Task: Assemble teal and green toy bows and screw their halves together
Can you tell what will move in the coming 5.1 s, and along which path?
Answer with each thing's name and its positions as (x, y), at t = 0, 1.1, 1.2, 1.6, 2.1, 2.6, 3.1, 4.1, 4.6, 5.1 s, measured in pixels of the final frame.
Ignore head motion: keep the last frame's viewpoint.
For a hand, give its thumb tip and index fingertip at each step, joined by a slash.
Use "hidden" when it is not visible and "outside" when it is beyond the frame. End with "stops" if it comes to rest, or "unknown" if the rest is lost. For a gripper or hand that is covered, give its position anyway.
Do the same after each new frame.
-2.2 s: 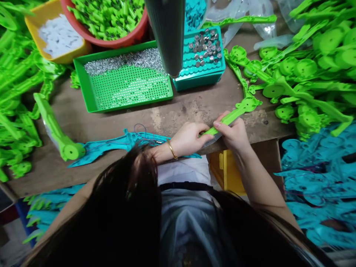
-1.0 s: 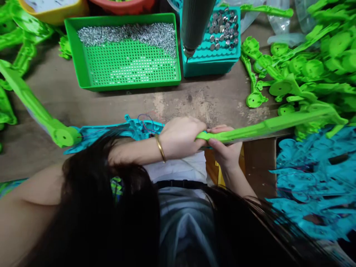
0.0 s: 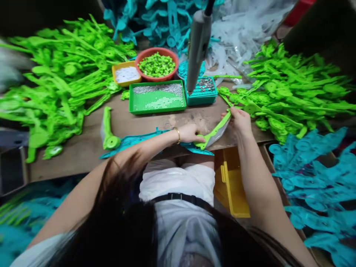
teal bow body half: (159, 136) (160, 141) (160, 140) (159, 140) (163, 138) (162, 138) (162, 137) (162, 137) (166, 137) (167, 137)
left hand: (207, 142)/(199, 140) (164, 136)/(169, 128) (166, 135)/(170, 131) (167, 137)/(170, 132) (165, 139)/(166, 139) (165, 144)/(167, 142) (168, 142)/(169, 144) (166, 139)/(169, 140) (168, 138)/(169, 138) (170, 135)/(168, 137)
right hand: (229, 103)/(229, 112) (172, 145)/(170, 143) (173, 146)/(167, 144) (175, 146)/(167, 145) (174, 137)/(169, 134) (169, 132)/(163, 131) (167, 134)/(167, 134) (170, 132)/(167, 128) (177, 143)/(178, 142) (172, 141)/(177, 138)

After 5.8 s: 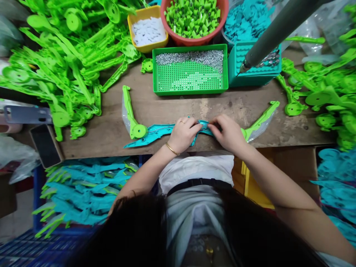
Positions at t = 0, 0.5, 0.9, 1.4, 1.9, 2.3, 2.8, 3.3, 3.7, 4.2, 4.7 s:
thin red and black wire: hidden hidden hidden hidden (204, 125) (199, 123) (200, 121) (212, 121) (216, 121) (215, 115) (212, 123)
left hand: (200, 129)/(201, 126) (201, 128)/(200, 129) (201, 128)/(200, 128) (201, 128)/(200, 128) (199, 129)/(199, 129) (192, 127)/(196, 123) (192, 129)/(195, 126) (197, 128)/(196, 127) (198, 127)/(201, 125) stops
right hand: (209, 125)/(209, 125) (215, 131)/(215, 127) (219, 125)/(221, 127) (223, 131)/(223, 132) (210, 122)/(209, 123) (208, 122)/(203, 122) (206, 125)/(205, 124) (219, 126)/(218, 118) (226, 116)/(229, 122) (228, 113)/(226, 108) (222, 123)/(223, 125)

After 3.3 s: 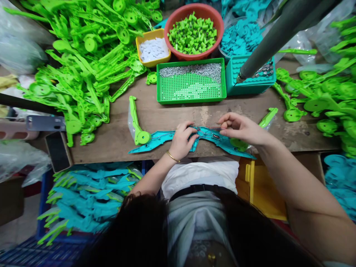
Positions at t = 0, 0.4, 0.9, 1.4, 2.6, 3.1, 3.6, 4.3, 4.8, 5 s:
left hand: (198, 134)/(197, 133) (199, 133)/(202, 131) (201, 133)/(203, 133) (201, 134)/(203, 133) (204, 130)/(206, 130) (202, 133)/(205, 132) (201, 136)/(205, 133) stops
right hand: (219, 133)/(218, 125) (225, 123)/(228, 129) (226, 120)/(225, 115) (222, 129)/(224, 131) (217, 133)/(215, 131) (220, 136)/(210, 133) (225, 144)/(217, 141) (221, 140)/(219, 136) (217, 143)/(216, 135) (215, 142)/(219, 136)

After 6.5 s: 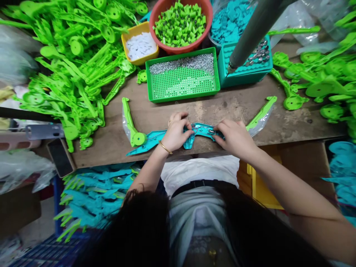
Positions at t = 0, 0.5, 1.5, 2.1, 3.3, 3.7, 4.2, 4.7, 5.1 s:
left hand: (191, 131)/(190, 131) (195, 142)/(195, 134) (212, 144)/(214, 130) (217, 139)/(215, 130) stops
right hand: (215, 135)/(214, 131) (214, 135)/(215, 131) (216, 136)/(216, 130) (223, 140)/(219, 138) (221, 136)/(220, 137) (222, 136)/(220, 136) (222, 137)/(220, 135) (222, 137)/(220, 135) (222, 133)/(220, 133)

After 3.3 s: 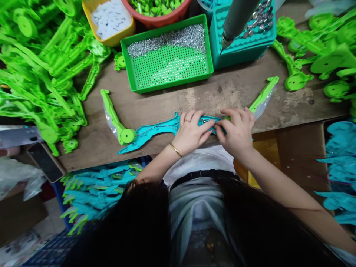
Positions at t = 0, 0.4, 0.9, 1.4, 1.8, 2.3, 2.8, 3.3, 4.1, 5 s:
left hand: (211, 131)/(214, 121) (212, 133)/(213, 122) (212, 133)/(211, 122) (211, 133)/(211, 123) (212, 132)/(211, 122) (213, 128)/(213, 123) (213, 133)/(215, 129) (200, 136)/(201, 128) (208, 130)/(204, 118) (219, 133)/(216, 121)
right hand: (217, 126)/(215, 127) (217, 125)/(215, 126) (218, 127)/(215, 124) (217, 127)/(215, 125) (217, 123)/(215, 123) (226, 126)/(223, 122) (218, 127)/(218, 126) (217, 128)/(215, 124) (216, 127)/(211, 121) (224, 124)/(226, 110)

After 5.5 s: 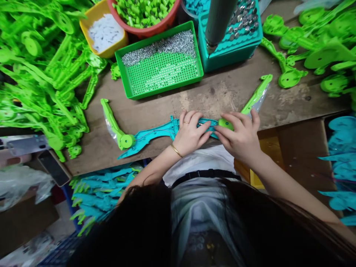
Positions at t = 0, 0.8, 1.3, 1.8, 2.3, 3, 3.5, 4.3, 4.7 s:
left hand: (211, 132)/(210, 124) (209, 134)/(208, 125) (211, 140)/(213, 129) (211, 139)/(213, 129) (211, 141)/(213, 132) stops
right hand: (216, 133)/(215, 129) (213, 130)/(213, 128) (218, 131)/(219, 120) (220, 144)/(219, 136) (225, 136)/(222, 129) (222, 127)/(216, 122) (215, 135)/(217, 130) (215, 130)/(214, 127) (223, 130)/(218, 123)

